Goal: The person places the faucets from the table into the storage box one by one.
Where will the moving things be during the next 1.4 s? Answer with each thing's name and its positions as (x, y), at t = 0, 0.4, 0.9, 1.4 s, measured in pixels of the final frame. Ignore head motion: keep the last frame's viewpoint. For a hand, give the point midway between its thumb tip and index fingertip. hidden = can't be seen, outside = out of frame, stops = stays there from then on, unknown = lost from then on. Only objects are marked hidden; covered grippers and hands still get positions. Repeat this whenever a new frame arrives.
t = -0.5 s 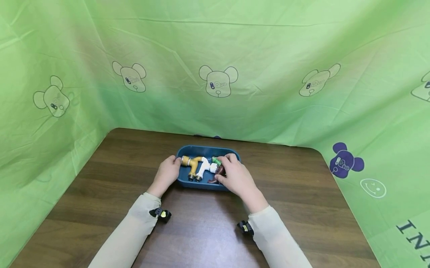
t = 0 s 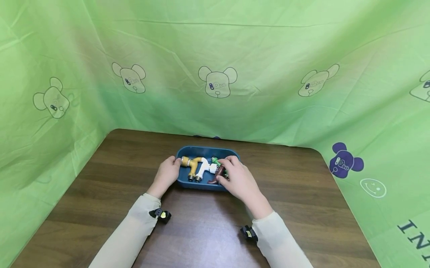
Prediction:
right hand: (229, 169) (232, 171) (239, 173) unknown

